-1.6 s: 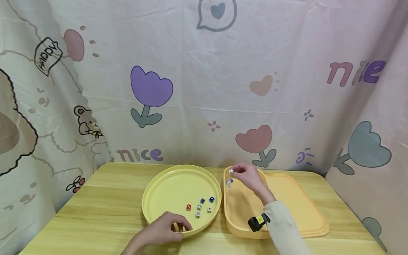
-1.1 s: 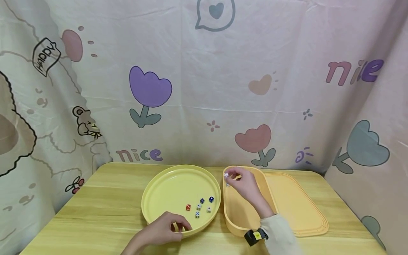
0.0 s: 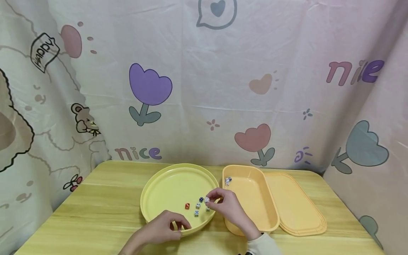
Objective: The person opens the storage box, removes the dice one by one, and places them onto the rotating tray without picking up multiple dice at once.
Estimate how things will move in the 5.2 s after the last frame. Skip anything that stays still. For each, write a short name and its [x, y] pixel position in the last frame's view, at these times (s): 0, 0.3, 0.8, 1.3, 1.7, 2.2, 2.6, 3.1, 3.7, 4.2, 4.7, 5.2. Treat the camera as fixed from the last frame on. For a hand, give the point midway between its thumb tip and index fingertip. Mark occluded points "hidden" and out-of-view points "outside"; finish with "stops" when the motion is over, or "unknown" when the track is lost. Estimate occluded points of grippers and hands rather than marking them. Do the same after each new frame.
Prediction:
white die: [207, 200] [206, 202] [203, 212] [192, 223] stops
right hand: [202, 204] [201, 206] [201, 206] [201, 206] [201, 205] [202, 203] [202, 201] [220, 168] [228, 173] [229, 179] [227, 183] [227, 184]

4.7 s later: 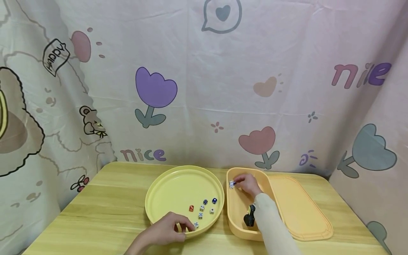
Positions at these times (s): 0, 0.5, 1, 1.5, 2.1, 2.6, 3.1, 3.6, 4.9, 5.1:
blue die: [234, 183] [234, 183] [234, 184] [234, 179] [235, 170] [238, 173] [233, 186] [232, 190] [208, 204] [209, 202]
right hand: [231, 186] [231, 187] [231, 187] [231, 181] [231, 172] [234, 176] [229, 188] [228, 193] [204, 207] [204, 207]

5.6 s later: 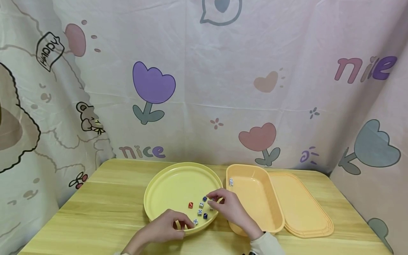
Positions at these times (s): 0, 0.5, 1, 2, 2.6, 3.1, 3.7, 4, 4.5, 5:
white die: [231, 183] [231, 183] [231, 183] [231, 183] [231, 183] [230, 185] [231, 179] [231, 179] [231, 178] [233, 172]
right hand: [204, 202] [204, 201] [221, 180] [231, 176] [229, 188] [227, 189] [227, 186] [227, 187] [229, 183] [229, 175]

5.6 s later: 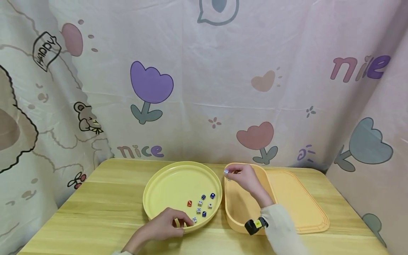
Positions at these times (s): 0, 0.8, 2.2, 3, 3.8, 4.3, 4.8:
white die: [226, 171] [209, 188] [205, 206] stops
right hand: [221, 176] [204, 192] [203, 192] [210, 181] [228, 165] [229, 167] [228, 174]

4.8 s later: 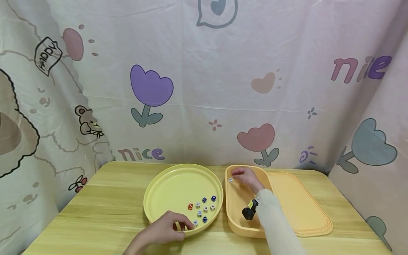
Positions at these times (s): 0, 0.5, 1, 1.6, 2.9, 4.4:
white die: [231, 180] [231, 182] [230, 182] [230, 182] [216, 182] [200, 209]
right hand: [229, 177] [227, 184] [228, 186] [226, 184] [212, 186] [208, 199]

